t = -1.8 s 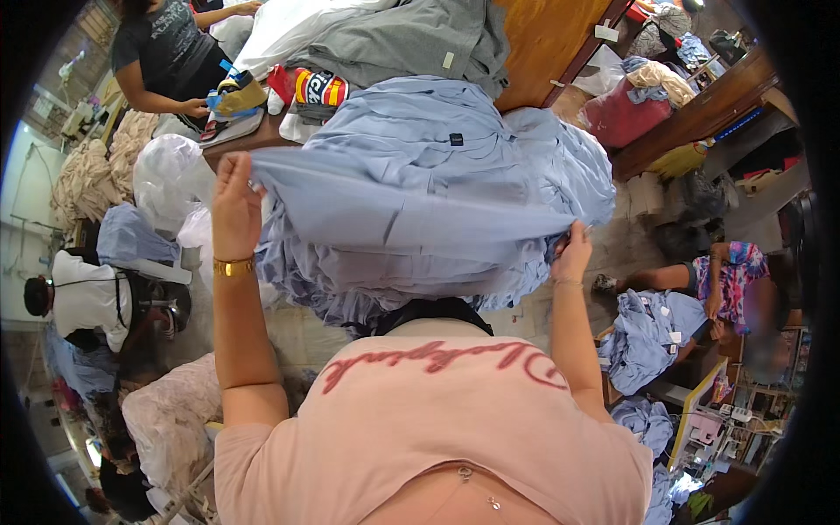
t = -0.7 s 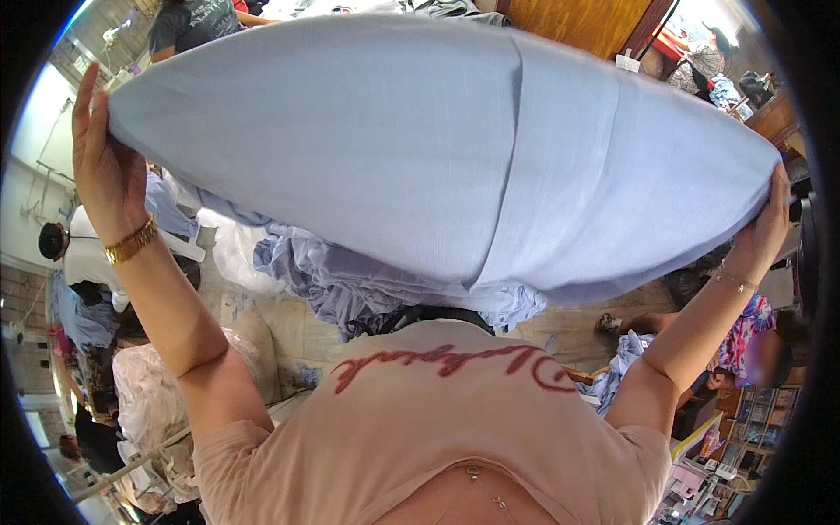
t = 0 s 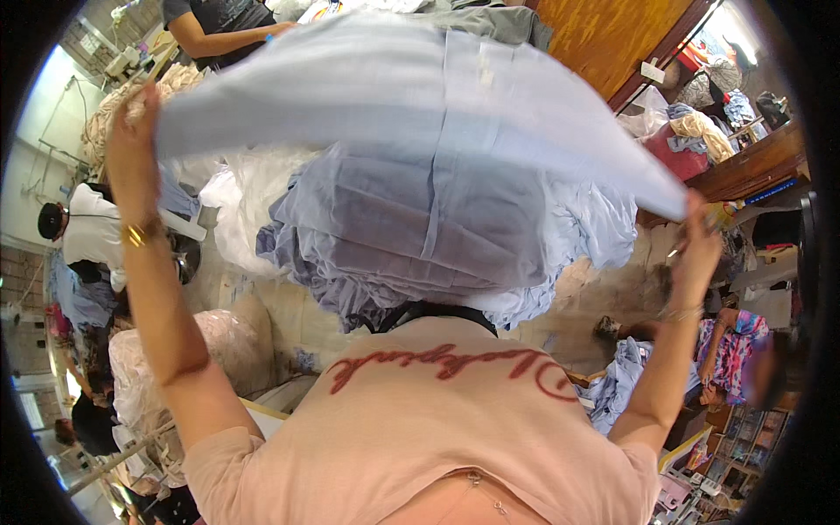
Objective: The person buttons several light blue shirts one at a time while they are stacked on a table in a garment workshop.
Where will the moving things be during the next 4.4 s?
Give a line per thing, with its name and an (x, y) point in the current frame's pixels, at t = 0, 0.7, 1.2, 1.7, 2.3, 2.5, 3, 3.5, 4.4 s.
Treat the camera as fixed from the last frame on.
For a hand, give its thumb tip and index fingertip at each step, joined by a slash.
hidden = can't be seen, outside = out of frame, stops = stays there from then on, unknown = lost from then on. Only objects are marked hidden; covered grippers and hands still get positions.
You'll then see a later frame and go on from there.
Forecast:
light blue shirt: (427, 92) (427, 216) (444, 211) (436, 205) (435, 210) (436, 212) (432, 210) (431, 213) (429, 217)
small thread snips: hidden hidden (474, 270) (483, 249) (493, 225) (466, 230) (445, 221) (486, 245) (465, 249)
left hand: (159, 96)/(140, 88) (272, 243)/(274, 232) (464, 151)/(455, 125) (431, 243)/(419, 199) (436, 207)/(428, 205) (438, 207)/(430, 203) (444, 205)/(440, 200) (412, 282)/(408, 278) (426, 239)/(416, 239)
right hand: (695, 199)/(689, 196) (553, 304)/(555, 297) (467, 271)/(459, 264) (470, 193)/(470, 161) (487, 223)/(490, 216) (459, 239)/(469, 234) (446, 231)/(453, 228) (473, 246)/(475, 240) (462, 258)/(464, 240)

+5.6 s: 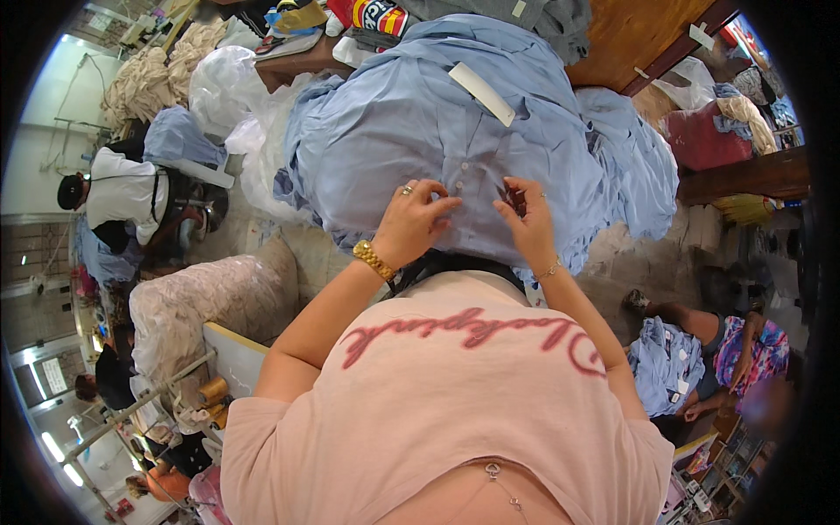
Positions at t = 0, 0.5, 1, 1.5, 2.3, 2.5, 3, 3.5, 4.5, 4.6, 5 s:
small thread snips: (512, 199) (495, 219) (468, 216) (463, 214) (496, 180) (492, 171) (481, 150) (469, 129) (513, 180) (511, 189) (491, 157)
left hand: (442, 215)/(453, 205) (443, 226)/(435, 217) (449, 227)/(442, 226) (448, 223)/(442, 222) (447, 250)/(436, 249) (448, 190)/(451, 179) (420, 111)/(430, 101) (439, 105)/(444, 99) (443, 107)/(452, 98) (439, 94)/(446, 88) (445, 151)/(458, 134)
right hand: (501, 204)/(507, 186) (491, 224)/(495, 205) (477, 225)/(474, 209) (474, 222)/(470, 209) (487, 183)/(487, 169) (491, 117)/(489, 93) (519, 130)/(520, 125) (459, 127)/(463, 117) (496, 176)/(501, 181) (495, 183)/(498, 183) (472, 158)/(476, 154)

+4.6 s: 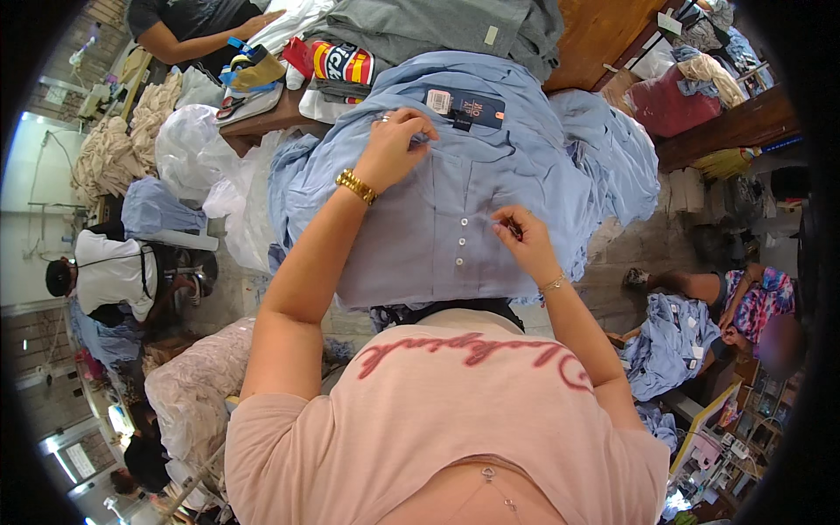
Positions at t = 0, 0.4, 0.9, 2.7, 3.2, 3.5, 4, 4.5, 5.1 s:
light blue shirt: (450, 207) (453, 208) (450, 212) (453, 222) (452, 226) (448, 227) (445, 228) (462, 203) (452, 210)
small thread snips: (511, 228) (485, 197) (520, 205) (495, 243) (472, 254) (465, 251) hidden hidden (469, 252)
left hand: (424, 143)/(431, 135) (441, 204)/(452, 186) (414, 238)/(425, 230) (452, 248)/(452, 247) (447, 249)/(445, 246) (446, 249)/(444, 246) (340, 190)/(336, 181) (338, 89)/(327, 75) (463, 297)/(465, 296)
right hand: (494, 226)/(497, 224) (467, 202)/(469, 196) (516, 211)/(510, 201) (481, 256)/(479, 232) (470, 263)/(475, 251) (467, 257)/(469, 248) (514, 224)/(522, 207) (549, 116)/(550, 109) (464, 258)/(470, 250)

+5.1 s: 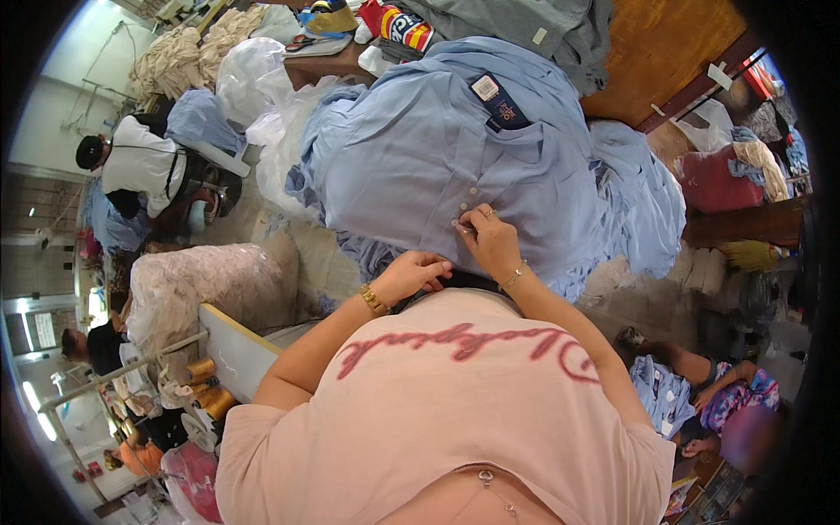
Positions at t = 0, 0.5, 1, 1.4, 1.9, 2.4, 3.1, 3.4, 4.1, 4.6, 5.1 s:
light blue shirt: (462, 181) (466, 183) (457, 182) (447, 175) (457, 188) (460, 185) (655, 195) (616, 402) (721, 149) (648, 185) (644, 199)
small thread snips: (466, 224) (498, 259) (522, 286) (537, 303) (542, 301) (552, 292) hidden hidden (758, 313) hidden hidden
left hand: (447, 264)/(451, 268) (414, 240)/(413, 240) (341, 209)/(345, 202) (322, 177)/(326, 171) (276, 162)/(288, 168) (263, 153)/(282, 151) outside (465, 193)/(500, 180) (627, 45)/(637, 46) (561, 138)/(553, 137) (593, 179)/(600, 170)
right hand: (460, 228)/(468, 223) (509, 206)/(514, 204) (607, 253)/(599, 257) (548, 283)/(547, 284) (556, 283)/(558, 280) (563, 275)/(561, 277) unknown

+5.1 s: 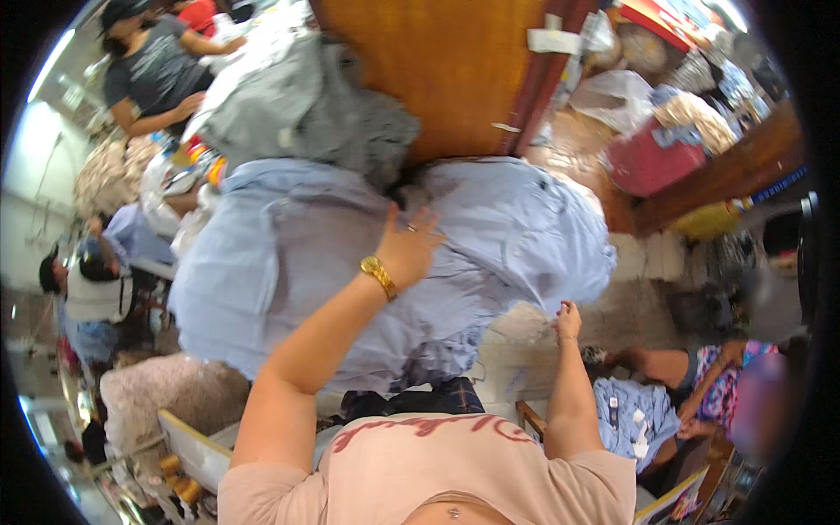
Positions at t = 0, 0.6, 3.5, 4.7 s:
light blue shirt: (302, 269) (334, 257) (154, 238) (302, 274)
small thread snips: hidden (434, 351) (669, 418) (431, 369)
left hand: (428, 252)/(439, 235) (191, 296)/(185, 280) (48, 261)/(53, 248) (234, 349)/(232, 338)
right hand: (563, 305)/(562, 301) (427, 343)/(430, 344) (616, 399)/(629, 363) (416, 367)/(436, 356)

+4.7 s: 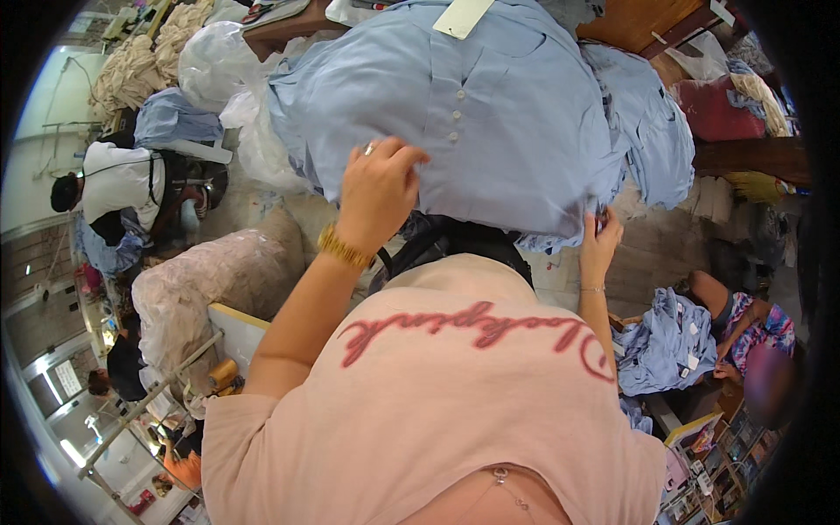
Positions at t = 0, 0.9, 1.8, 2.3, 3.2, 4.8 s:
small thread snips: (602, 219) (461, 145) (513, 164) (489, 142) (460, 169) (563, 131)
left hand: (420, 173)/(420, 156) (442, 141)/(437, 142) (460, 163)/(455, 153) (465, 99)/(459, 95) (474, 82)/(462, 76) (215, 69)/(215, 61)
right hand: (588, 216)/(607, 207) (468, 155)/(471, 143) (508, 158)/(507, 146) (483, 149)/(494, 136) (451, 178)/(453, 153) (548, 124)/(558, 123)

